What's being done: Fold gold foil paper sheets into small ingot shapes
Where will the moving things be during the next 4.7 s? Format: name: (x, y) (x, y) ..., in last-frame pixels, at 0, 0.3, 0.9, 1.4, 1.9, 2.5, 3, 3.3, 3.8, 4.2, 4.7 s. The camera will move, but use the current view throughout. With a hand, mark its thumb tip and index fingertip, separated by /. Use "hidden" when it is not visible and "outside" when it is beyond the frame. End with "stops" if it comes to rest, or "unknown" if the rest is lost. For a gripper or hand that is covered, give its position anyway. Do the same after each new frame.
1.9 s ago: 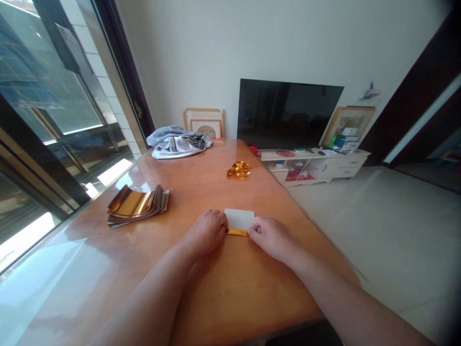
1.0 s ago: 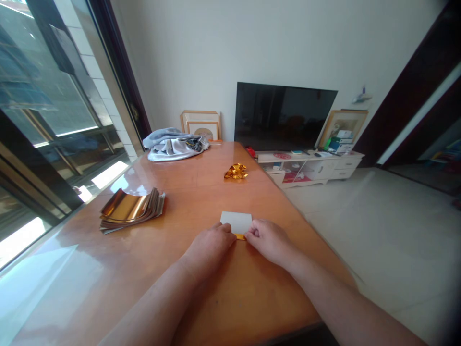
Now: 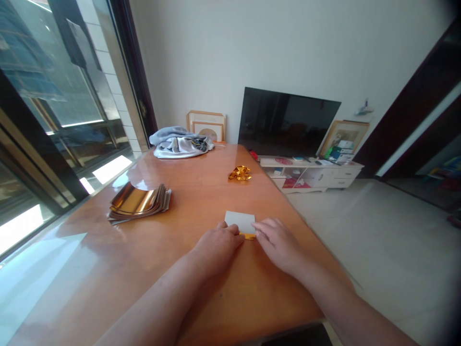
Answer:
left hand: (236, 246)/(241, 247) (238, 247)/(241, 246) (239, 249)/(244, 243) (234, 246)/(234, 244) (224, 235)/(219, 243) (236, 248)/(242, 242) (238, 255)/(240, 246) (238, 254)/(239, 246) (237, 254)/(247, 238) (238, 251)/(244, 241) (246, 258)/(241, 243)
right hand: (258, 233)/(252, 231) (250, 250)/(248, 239) (247, 254)/(248, 231) (242, 259)/(246, 233) (242, 260)/(247, 233) (242, 260)/(245, 233) (243, 257)/(245, 235) (255, 221)/(250, 225) (241, 255)/(236, 235) (246, 259)/(241, 237) (250, 259)/(245, 238)

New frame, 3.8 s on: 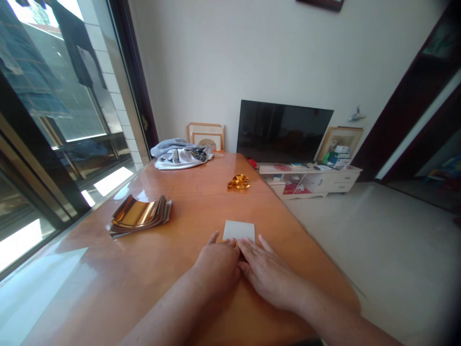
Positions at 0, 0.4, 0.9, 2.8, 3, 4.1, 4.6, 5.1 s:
gold foil sheet with white back: (239, 233) (240, 232) (239, 234) (246, 235) (241, 220) (228, 246) stops
left hand: (238, 265)/(247, 248) (239, 262)/(245, 251) (247, 269)/(242, 253) (234, 235)/(232, 225) (228, 221)/(218, 213) (215, 238)/(221, 215) (218, 238)/(226, 214) (214, 236)/(223, 217)
right hand: (242, 265)/(236, 245) (247, 269)/(241, 247) (251, 269)/(246, 247) (245, 222)/(244, 219) (248, 213)/(242, 212) (248, 225)/(241, 223) (243, 228)/(237, 224) (238, 236)/(232, 234)

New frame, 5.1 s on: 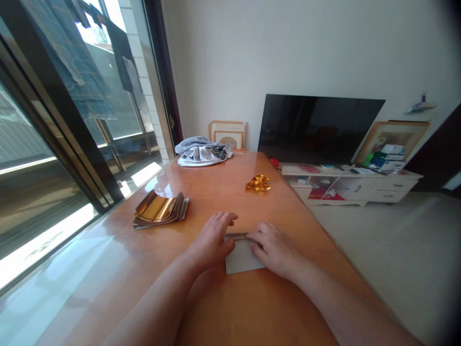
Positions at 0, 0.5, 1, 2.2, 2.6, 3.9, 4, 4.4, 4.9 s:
gold foil sheet with white back: (242, 254) (243, 254) (244, 253) (245, 245) (243, 241) (241, 237) stops
left hand: (227, 241)/(238, 221) (226, 249)/(239, 252) (229, 249)/(236, 256) (241, 262)/(237, 247) (239, 256)/(234, 248) (231, 235)/(228, 240) (231, 236)/(228, 240) (233, 237)/(231, 245) (240, 262)/(242, 257)
right hand: (254, 245)/(248, 241) (257, 247)/(251, 244) (267, 258)/(268, 251) (257, 254)/(250, 250) unknown

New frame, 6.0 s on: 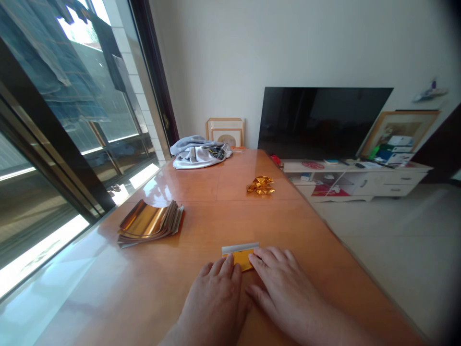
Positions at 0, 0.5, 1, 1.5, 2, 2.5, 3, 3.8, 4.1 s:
left hand: (246, 294)/(245, 278) (247, 296)/(244, 279) (249, 298)/(245, 278) (249, 303)/(243, 272) (257, 313)/(247, 268) (259, 323)/(256, 269) (261, 330)/(252, 274) (264, 343)/(251, 276) (265, 345)/(253, 275)
right hand: (254, 285)/(249, 263) (258, 282)/(252, 267) (257, 282)/(252, 265) (257, 283)/(253, 263) (256, 290)/(252, 263) (256, 303)/(252, 263) (257, 314)/(254, 265) (270, 274)/(258, 257) (266, 280)/(253, 261)

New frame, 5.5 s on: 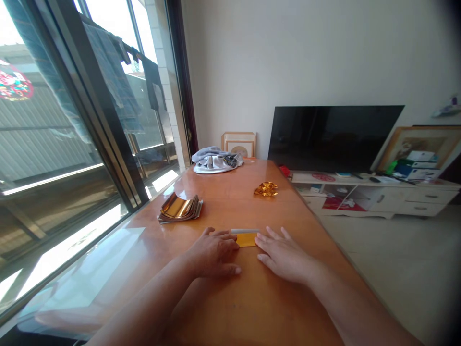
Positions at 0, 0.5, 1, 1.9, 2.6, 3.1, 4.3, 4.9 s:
left hand: (241, 275)/(242, 251) (236, 271)/(237, 252) (233, 246)/(230, 249) (242, 234)/(239, 243) (238, 235)/(240, 227) (239, 233)/(239, 234) stops
right hand: (259, 257)/(255, 240) (260, 257)/(254, 240) (260, 257)/(254, 240) (256, 237)/(257, 244) (255, 235)/(257, 239) (257, 236)/(258, 231) (258, 234)/(260, 239) (257, 233)/(260, 236)

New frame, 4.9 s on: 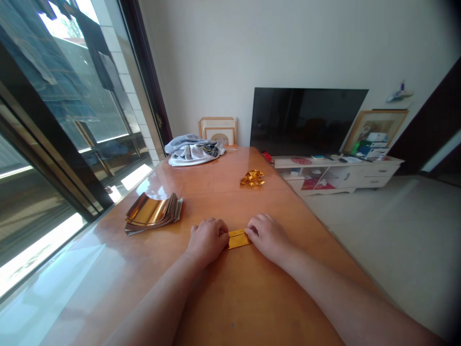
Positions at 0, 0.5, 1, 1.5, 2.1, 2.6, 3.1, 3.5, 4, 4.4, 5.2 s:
gold foil sheet with white back: (238, 238) (240, 238) (238, 239) (239, 237) (235, 240) (232, 239) (242, 249) (238, 251) (231, 258) (234, 250) (234, 244)
left hand: (225, 235)/(225, 235) (229, 240)/(235, 241) (224, 243)/(227, 251) (221, 242)/(228, 249) (222, 241)/(226, 239) (221, 242)/(227, 242) (221, 243)/(229, 246) (224, 252)/(229, 255) (223, 251)/(230, 253) stops
right hand: (249, 229)/(252, 233) (249, 230)/(252, 231) (253, 226)/(254, 229) (258, 229)/(251, 221) (249, 234)/(244, 225) (246, 240)/(247, 236) (248, 242)/(247, 237) (251, 244)/(244, 236) (237, 270)/(235, 266) (237, 263)/(239, 266) (244, 246)/(245, 252)

